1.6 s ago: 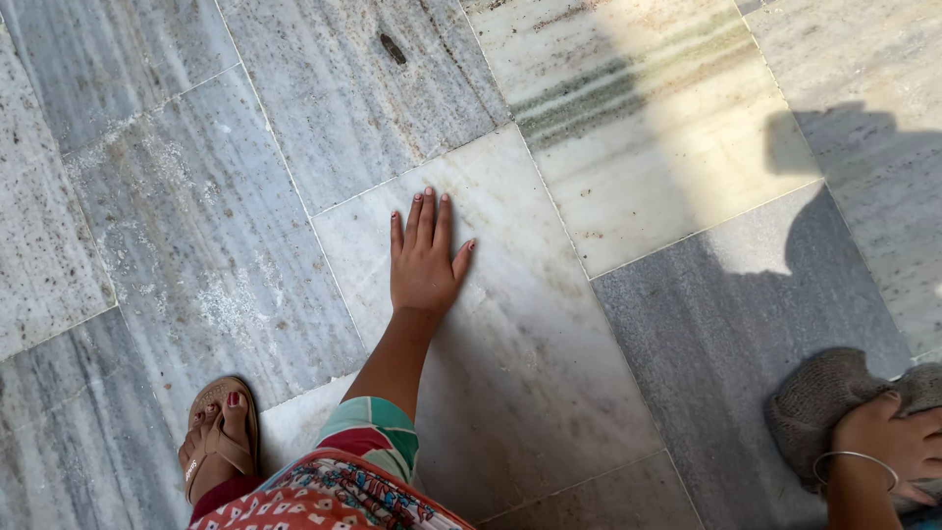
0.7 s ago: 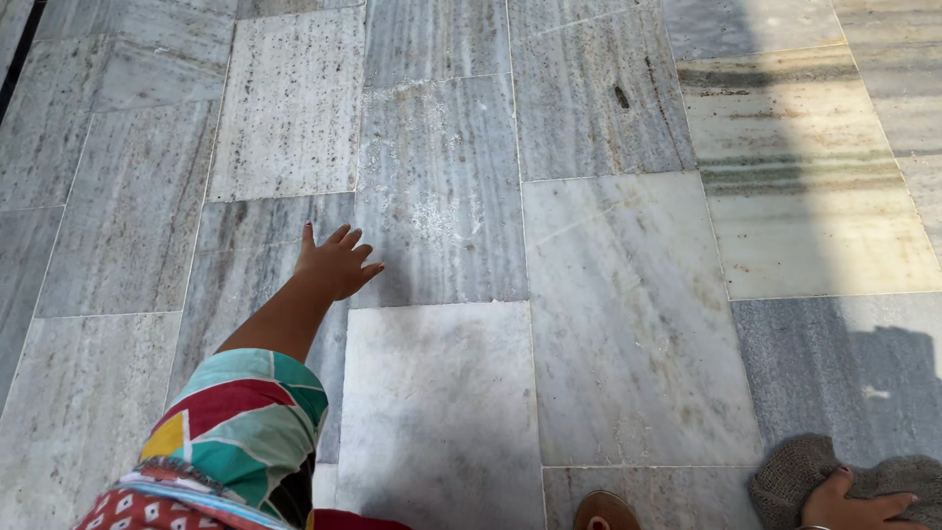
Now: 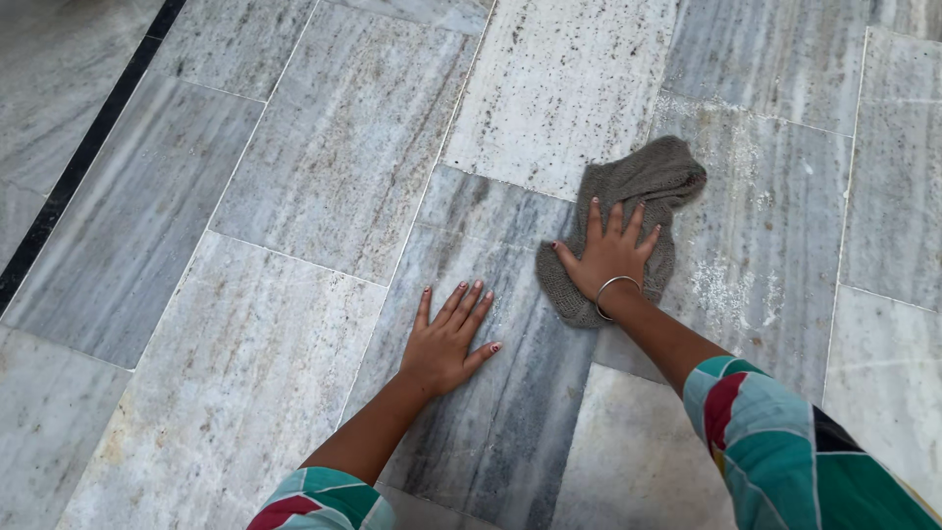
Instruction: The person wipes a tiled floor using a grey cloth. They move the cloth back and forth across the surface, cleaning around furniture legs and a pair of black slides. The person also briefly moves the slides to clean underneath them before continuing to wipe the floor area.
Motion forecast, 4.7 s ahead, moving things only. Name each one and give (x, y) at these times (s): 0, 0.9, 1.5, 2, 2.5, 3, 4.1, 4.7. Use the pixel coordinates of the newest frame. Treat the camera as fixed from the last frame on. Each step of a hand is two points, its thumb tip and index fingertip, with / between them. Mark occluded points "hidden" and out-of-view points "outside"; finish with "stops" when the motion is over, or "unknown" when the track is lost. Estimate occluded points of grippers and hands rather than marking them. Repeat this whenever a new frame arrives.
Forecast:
grey knitted cloth: (621, 224) (814, 373) (381, 238) (721, 374) (746, 489) (648, 492) outside outside
left hand: (496, 346)/(488, 294) (371, 302)/(344, 267) (364, 308)/(322, 270) (363, 299)/(324, 268) (368, 303)/(332, 270) (525, 353)/(515, 299) outside outside
right hand: (555, 244)/(596, 199) (766, 350)/(833, 343) (359, 300)/(350, 246) (682, 383)/(726, 364) (662, 452)/(738, 452) (606, 500)/(655, 467) outside outside

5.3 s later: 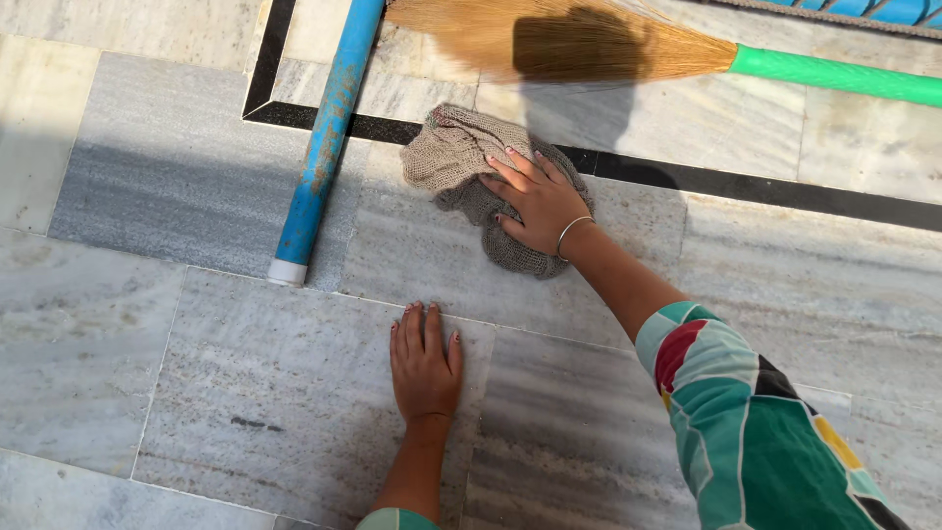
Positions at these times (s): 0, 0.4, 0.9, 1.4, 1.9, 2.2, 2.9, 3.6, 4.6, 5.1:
grey knitted cloth: (493, 184) (883, 344) (930, 415) (761, 131) (523, 211) (853, 167) (915, 450) (461, 436) (593, 369) outside
left hand: (452, 334)/(430, 307) (478, 342)/(451, 305) (700, 322)/(677, 272) (698, 314)/(675, 264) (692, 313)/(676, 261) (693, 315)/(673, 266) (669, 287)/(654, 251) (401, 360)/(385, 324) outside outside
right hand: (500, 221)/(485, 178) (836, 346)/(889, 325) (846, 378)/(934, 369) (670, 118)/(752, 88) (522, 248)/(507, 202) (837, 201)/(845, 157) (811, 410)/(893, 408) (438, 473)/(436, 421) (538, 381)/(570, 333) outside

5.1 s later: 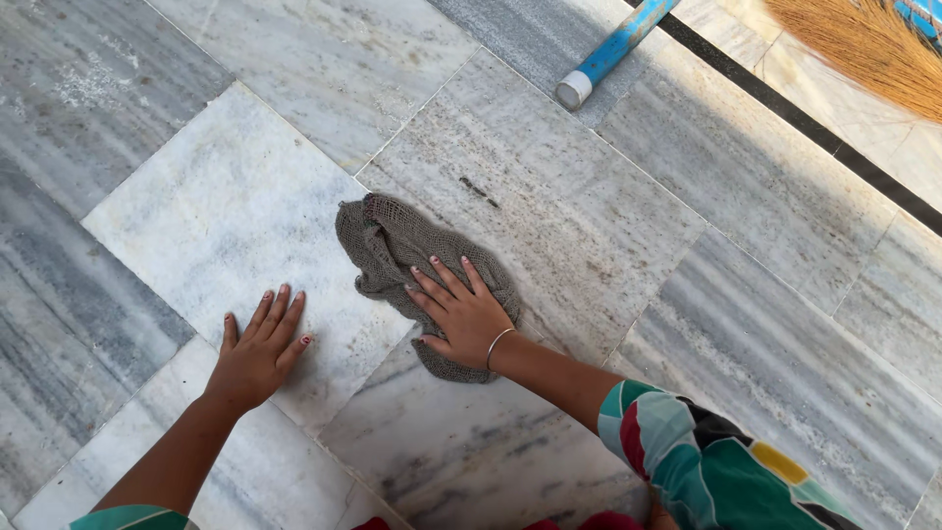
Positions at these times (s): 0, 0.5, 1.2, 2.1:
grey knitted cloth: (424, 283) (617, 201) (220, 278) (489, 280)
left hand: (305, 340)/(301, 297) (233, 346)/(205, 311) (218, 346)/(177, 312) (226, 346)/(193, 311)
right hand: (421, 336)/(414, 284) (557, 201)/(611, 175) (212, 337)/(198, 292) (427, 308)/(463, 266)

